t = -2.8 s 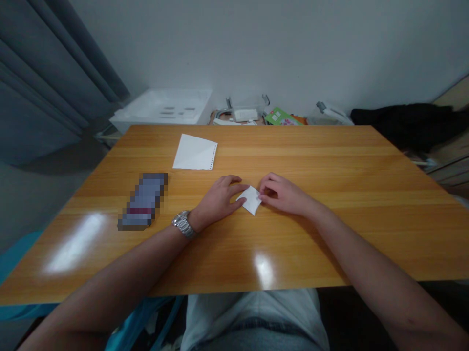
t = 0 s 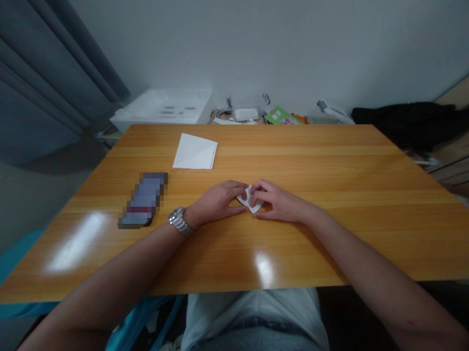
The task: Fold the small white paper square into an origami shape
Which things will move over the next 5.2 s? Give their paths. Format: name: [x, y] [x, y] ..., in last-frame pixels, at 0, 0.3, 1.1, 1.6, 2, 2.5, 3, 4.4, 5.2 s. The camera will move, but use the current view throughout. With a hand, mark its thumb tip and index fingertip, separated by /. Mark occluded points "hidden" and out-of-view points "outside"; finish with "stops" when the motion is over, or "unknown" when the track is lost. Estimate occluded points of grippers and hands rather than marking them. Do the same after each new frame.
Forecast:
small folded white origami paper: [251, 201] [251, 200] [250, 200] [251, 200] [251, 200] [252, 200] [253, 201] [249, 189] [248, 190]
left hand: [248, 209]/[249, 202] [248, 208]/[251, 202] [249, 207]/[253, 195] [250, 205]/[253, 197] [248, 201]/[250, 195] [246, 200]/[248, 195] [246, 196]/[248, 193] [246, 184]/[249, 177] [238, 186]/[241, 178]
right hand: [255, 215]/[252, 209] [255, 214]/[251, 208] [255, 210]/[255, 210] [255, 204]/[255, 205] [254, 203]/[254, 204] [256, 199]/[251, 194] [256, 196]/[255, 199] [253, 194]/[254, 187] [253, 195]/[250, 183]

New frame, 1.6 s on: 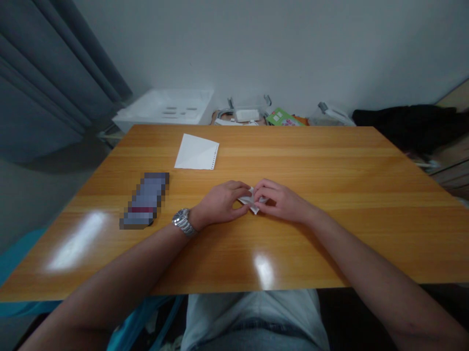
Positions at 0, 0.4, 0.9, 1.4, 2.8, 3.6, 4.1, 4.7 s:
small folded white origami paper: [252, 201] [253, 201] [253, 201] [254, 202] [250, 190] stops
left hand: [251, 206]/[255, 198] [250, 202]/[252, 196] [247, 201]/[250, 196] [248, 197]/[249, 194] [248, 185]/[251, 178] [239, 187]/[242, 179] [245, 192]/[248, 187] [250, 186]/[248, 186]
right hand: [257, 205]/[256, 206] [256, 204]/[255, 205] [257, 200]/[253, 195] [258, 197]/[256, 199] [254, 195]/[255, 188] [255, 196]/[251, 184] [256, 193]/[253, 186] [253, 187]/[252, 186]

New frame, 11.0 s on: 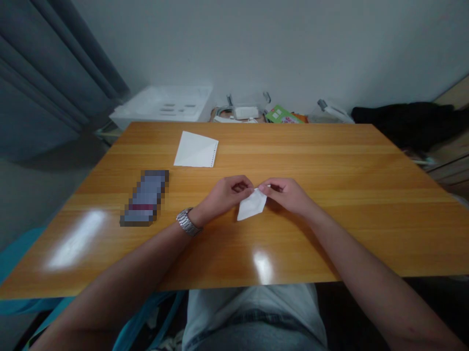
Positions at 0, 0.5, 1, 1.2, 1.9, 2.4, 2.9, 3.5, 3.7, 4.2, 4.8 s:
small folded white origami paper: [253, 203] [251, 208] [249, 210] [247, 207] [247, 213] [248, 210] [252, 204] [258, 188] [256, 185] [253, 200] [254, 196]
left hand: [254, 191]/[252, 193] [255, 194]/[254, 196] [256, 196]/[254, 197] [255, 194]/[252, 195] [255, 194]/[254, 195] [256, 193]/[254, 194] [254, 194]/[252, 196] [254, 193]/[251, 176] [246, 181]/[245, 176] [249, 185]/[251, 182] [248, 181]/[247, 179]
right hand: [259, 189]/[255, 193] [257, 192]/[255, 197] [258, 192]/[258, 200] [263, 182]/[259, 193] [257, 193]/[257, 196] [258, 191]/[258, 194] [258, 191]/[259, 191] [266, 180]/[269, 184] [265, 182]/[268, 184] [256, 196]/[256, 201] [256, 193]/[255, 197]

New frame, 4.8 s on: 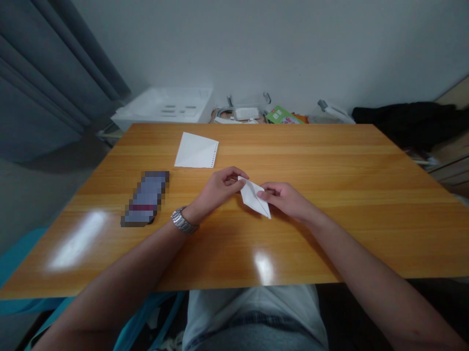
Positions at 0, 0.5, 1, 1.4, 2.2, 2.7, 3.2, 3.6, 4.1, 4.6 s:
left hand: [248, 181]/[247, 180] [243, 178]/[246, 178] [249, 181]/[249, 181] [249, 181]/[248, 180] [246, 182]/[249, 180] [252, 189]/[251, 191] [250, 190]/[253, 189] [255, 194]/[254, 195] stops

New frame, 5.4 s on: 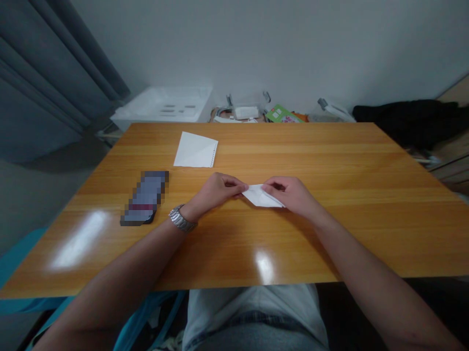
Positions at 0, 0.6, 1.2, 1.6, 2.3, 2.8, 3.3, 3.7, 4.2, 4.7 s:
small folded white origami paper: [262, 196] [263, 194] [261, 193] [251, 196] [252, 205] [252, 206] [252, 201] [256, 187] [254, 185] [254, 190]
left hand: [250, 188]/[247, 193] [245, 176]/[246, 180] [246, 178]/[246, 183] [246, 180]/[245, 183] [251, 184]/[250, 188] [253, 190]/[251, 191] [252, 185]/[248, 184] [254, 189]/[244, 184] [251, 189]/[243, 183] [245, 189]/[247, 184]
right hand: [263, 187]/[262, 192] [264, 184]/[266, 191] [264, 184]/[265, 191] [257, 189]/[259, 197] [253, 195]/[256, 204] [253, 197]/[256, 205] [255, 193]/[256, 201] [259, 186]/[262, 188] stops

